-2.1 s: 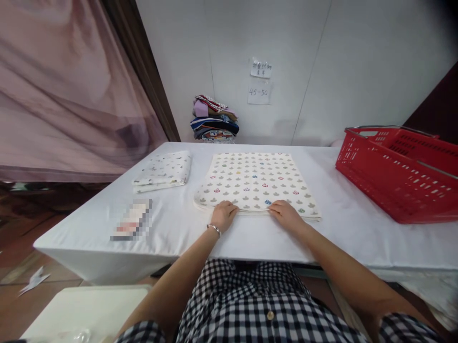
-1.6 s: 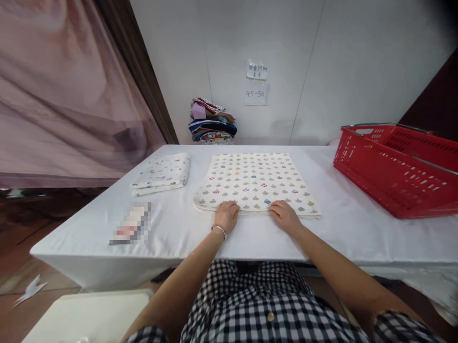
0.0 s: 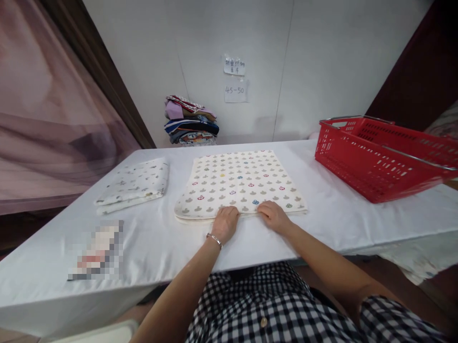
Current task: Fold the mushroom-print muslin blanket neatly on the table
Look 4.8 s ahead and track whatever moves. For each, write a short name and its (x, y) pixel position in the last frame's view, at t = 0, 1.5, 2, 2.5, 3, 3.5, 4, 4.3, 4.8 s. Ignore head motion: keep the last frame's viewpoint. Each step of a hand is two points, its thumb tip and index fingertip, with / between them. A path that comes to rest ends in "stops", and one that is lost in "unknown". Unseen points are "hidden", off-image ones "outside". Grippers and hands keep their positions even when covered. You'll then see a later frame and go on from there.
left hand: (238, 214)/(240, 217) (249, 212)/(252, 211) (271, 207)/(272, 209) (281, 207)/(280, 210) (279, 209)/(282, 209) (277, 205)/(277, 208) (278, 209)/(281, 210) (277, 210)/(279, 212) (274, 209)/(278, 209)
right hand: (260, 213)/(255, 214) (290, 206)/(289, 209) (289, 206)/(287, 208) (288, 204)/(286, 207) (291, 213)/(287, 211) (291, 207)/(287, 205) (295, 210)/(291, 210) (295, 210)/(290, 207) (297, 211)/(295, 214)

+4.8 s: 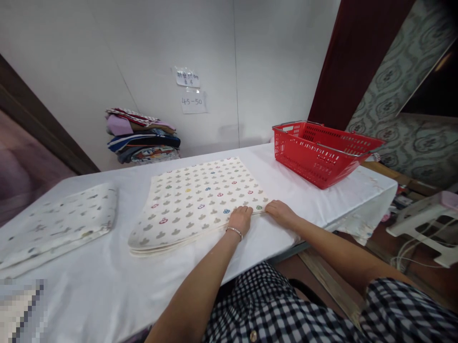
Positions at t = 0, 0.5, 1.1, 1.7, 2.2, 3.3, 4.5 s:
right hand: (267, 212)/(266, 214) (270, 214)/(264, 215) (272, 213)/(265, 212) (271, 204)/(276, 209) stops

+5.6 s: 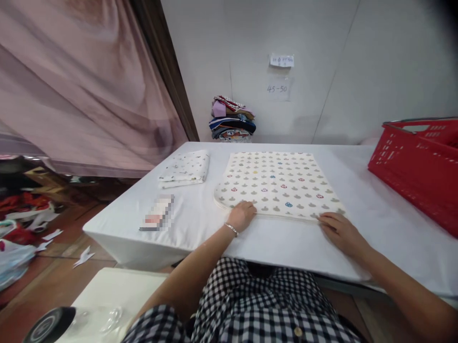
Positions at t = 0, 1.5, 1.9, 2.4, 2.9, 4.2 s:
left hand: (256, 213)/(256, 215) (226, 195)/(225, 192) (231, 196)/(227, 189) (226, 166)/(225, 170) (229, 161)/(225, 163) unknown
right hand: (323, 226)/(317, 221) (271, 203)/(266, 205) (255, 205)/(253, 196) (255, 207)/(251, 195) (255, 210)/(251, 193) (260, 196)/(257, 186)

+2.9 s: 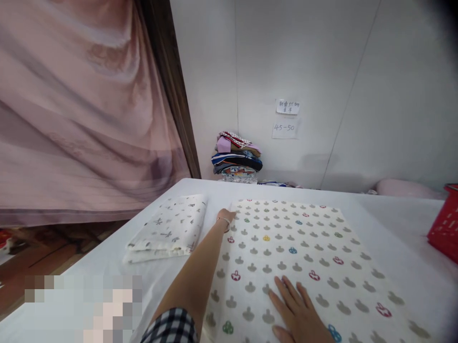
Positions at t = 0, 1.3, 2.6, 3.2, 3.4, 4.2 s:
right hand: (276, 329)/(268, 292) (289, 319)/(279, 279) (289, 212)/(290, 204) (263, 210)/(265, 202) (261, 210)/(263, 202) (309, 263)/(304, 247)

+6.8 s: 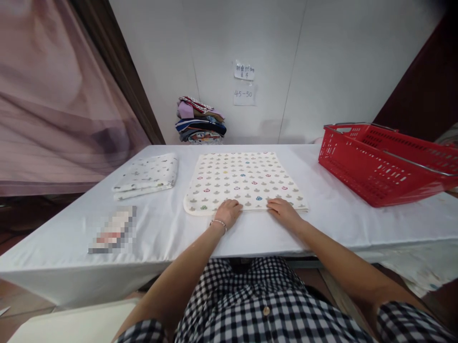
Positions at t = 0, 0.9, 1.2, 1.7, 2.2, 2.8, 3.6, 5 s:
left hand: (240, 210)/(242, 209) (242, 207)/(242, 209) (241, 208)/(247, 207) (256, 205)/(257, 208) (257, 207)/(257, 207) (253, 207)/(255, 208) (251, 209)/(253, 211) (249, 209)/(252, 210)

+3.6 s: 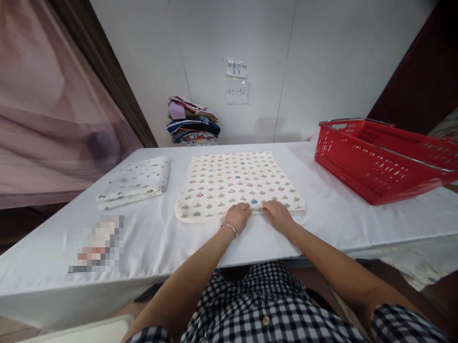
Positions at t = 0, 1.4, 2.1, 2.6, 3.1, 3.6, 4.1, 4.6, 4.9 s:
left hand: (247, 213)/(250, 215) (245, 213)/(249, 214) (244, 214)/(249, 215) (247, 212)/(250, 212) (247, 214)/(249, 213) (232, 215)/(237, 213) (188, 221)/(195, 217) (181, 223)/(190, 218) (180, 225)/(188, 214)
right hand: (266, 209)/(263, 211) (264, 210)/(261, 212) (264, 209)/(262, 211) (264, 211)/(263, 214) (262, 211)/(259, 212) (266, 213)/(259, 211) (259, 216)/(256, 212) (260, 215)/(256, 214) (256, 216)/(251, 211)

